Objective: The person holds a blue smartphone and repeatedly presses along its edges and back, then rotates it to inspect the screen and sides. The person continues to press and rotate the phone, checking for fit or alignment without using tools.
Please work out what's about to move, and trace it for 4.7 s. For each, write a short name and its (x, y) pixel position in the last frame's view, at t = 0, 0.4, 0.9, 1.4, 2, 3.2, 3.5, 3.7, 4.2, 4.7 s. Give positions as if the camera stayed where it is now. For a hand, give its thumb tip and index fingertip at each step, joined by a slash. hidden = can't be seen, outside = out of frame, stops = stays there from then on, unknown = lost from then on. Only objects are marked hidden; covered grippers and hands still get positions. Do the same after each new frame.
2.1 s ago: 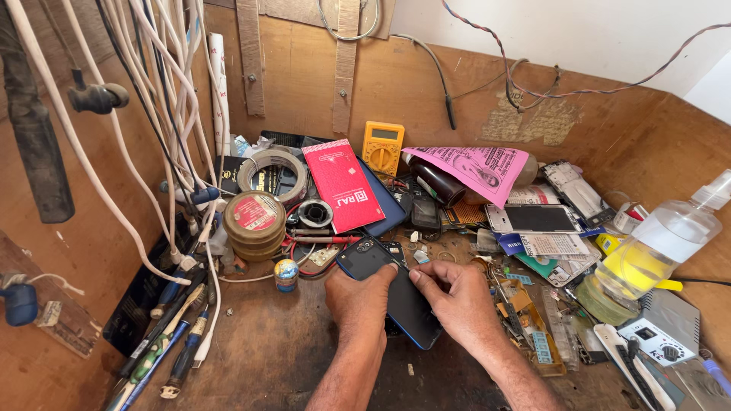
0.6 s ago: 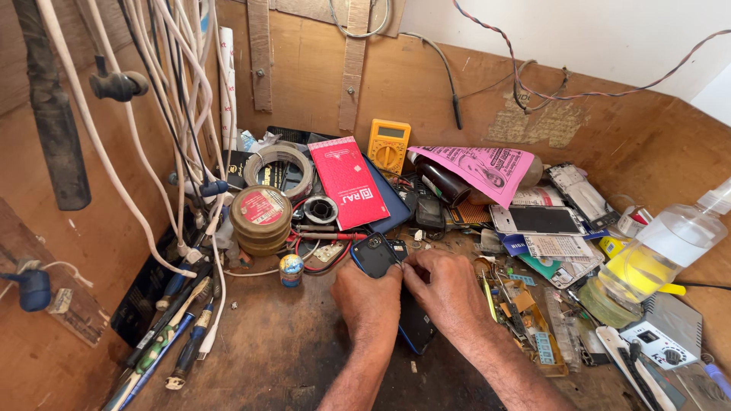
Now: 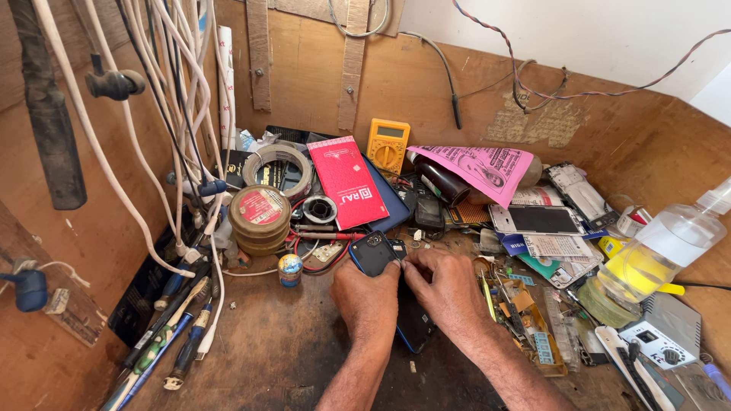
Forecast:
right hand: (406, 268)/(408, 267) (406, 268)/(409, 267) (403, 266)/(412, 269) (407, 264)/(410, 261) (408, 264)/(407, 260) (402, 259)/(405, 256) (403, 259)/(407, 254) (407, 256)/(407, 248) (408, 259)/(406, 252) (404, 259)/(405, 254)

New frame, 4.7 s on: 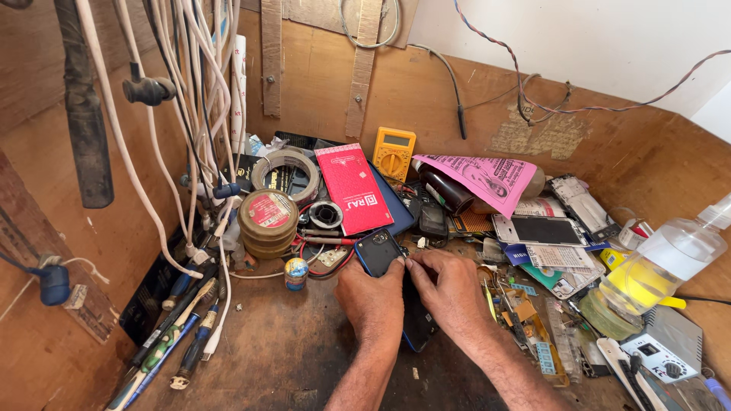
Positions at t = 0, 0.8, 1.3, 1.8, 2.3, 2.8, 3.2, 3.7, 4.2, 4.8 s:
blue phone back cover: (404, 291) (402, 292) (402, 292) (403, 292) (403, 292) (399, 289) (397, 288) (396, 288) (393, 286) (392, 282)
left hand: (400, 260)/(384, 259) (401, 262)/(384, 262) (401, 260)/(385, 262) (401, 262)/(385, 261) (402, 260)/(388, 263) (401, 260)/(382, 259) (402, 261)/(386, 261) (402, 261)/(387, 261) (402, 259)/(388, 260) (403, 255)/(394, 248)

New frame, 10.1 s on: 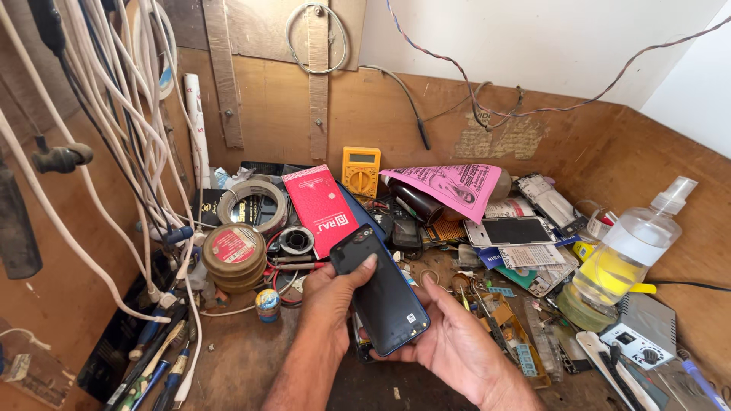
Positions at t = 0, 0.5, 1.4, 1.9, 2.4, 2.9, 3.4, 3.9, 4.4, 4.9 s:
blue phone back cover: (379, 290) (424, 281) (453, 275) (449, 270) (423, 275) (405, 271) (388, 271) (385, 272) stops
smartphone body with screen and battery: (365, 324) (365, 324) (394, 305) (383, 300) (384, 265) (381, 268) (378, 270) (377, 272) stops
left hand: (374, 261)/(370, 254) (363, 260)/(352, 269) (400, 316)/(340, 280) (368, 291)/(376, 287) (338, 251)/(372, 252) (363, 261)/(371, 237) (352, 257)/(374, 240) (356, 259)/(377, 243) (358, 255)/(380, 246) (358, 260)/(380, 251)
right hand: (432, 280)/(387, 294) (461, 275)/(416, 275) (488, 274)/(440, 276) (480, 273)/(437, 275) (442, 280)/(419, 285) (409, 287)/(402, 268) (387, 290)/(394, 260) (383, 291)/(392, 259) stops

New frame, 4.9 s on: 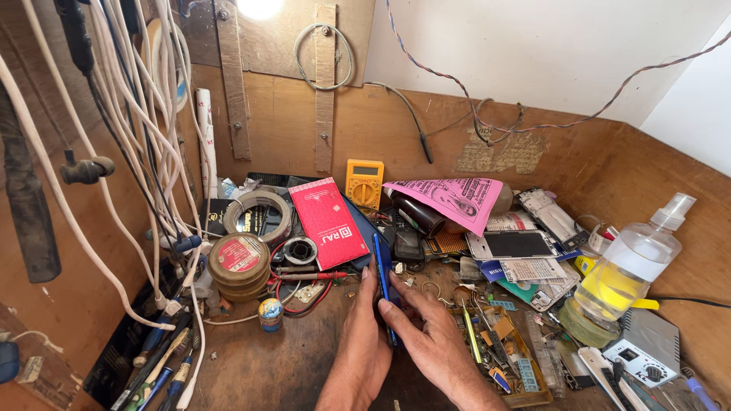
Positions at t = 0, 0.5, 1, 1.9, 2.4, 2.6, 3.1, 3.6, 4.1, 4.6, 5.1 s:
blue phone back cover: (385, 288) (393, 280) (406, 285) (396, 301) (396, 300) (393, 300) (392, 302) (386, 304) (385, 304) (393, 309) (396, 309)
smartphone body with screen and battery: (380, 290) (388, 284) (402, 287) (392, 304) (389, 304) (387, 304) (386, 308) (383, 310) (382, 310) (389, 314) (392, 313)
left hand: (362, 273)/(384, 264) (360, 271)/(377, 255) (366, 273)/(351, 257) (363, 254)/(375, 251) (363, 259)/(372, 254) (363, 259)/(370, 255) (359, 260)/(367, 253) (357, 260)/(366, 253) (356, 259)/(366, 255) (361, 261)/(366, 259) (362, 260)/(365, 258)
right hand: (385, 308)/(393, 273) (388, 302)/(390, 290) (414, 298)/(413, 288) (406, 316)/(405, 312) (395, 300)/(399, 285) (395, 302)/(396, 289) (399, 302)/(403, 281) (400, 301)/(399, 287) (398, 299)/(396, 283) (410, 284)/(403, 282) (398, 286)/(393, 293)

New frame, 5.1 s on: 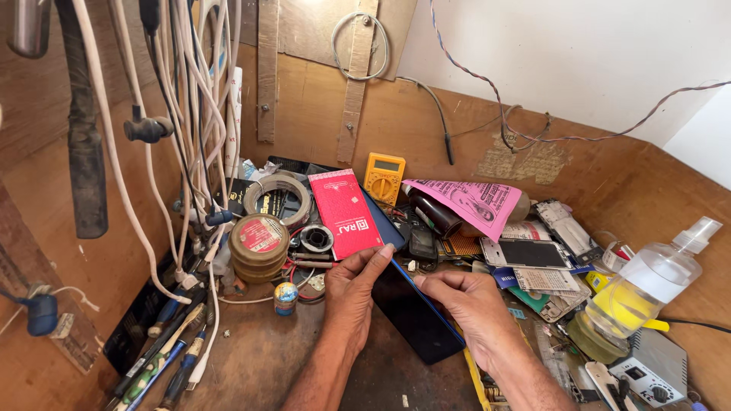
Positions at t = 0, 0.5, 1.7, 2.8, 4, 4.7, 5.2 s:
blue phone back cover: (416, 305) (416, 307) (415, 307) (406, 301) (394, 284) (382, 284) (385, 286)
smartphone body with screen and battery: (411, 308) (411, 310) (411, 311) (402, 307) (394, 284) (382, 284) (385, 286)
left hand: (386, 251)/(388, 250) (385, 252)/(387, 249) (384, 252)/(387, 250) (385, 253)/(387, 249) (359, 238)/(388, 240) (351, 227)/(403, 258) (361, 229)/(406, 262)
right hand: (420, 281)/(413, 288) (417, 281)/(412, 287) (425, 279)/(417, 284) (423, 304)/(422, 287) (439, 293)/(418, 295) (446, 292)/(429, 291) (447, 292)/(428, 294)

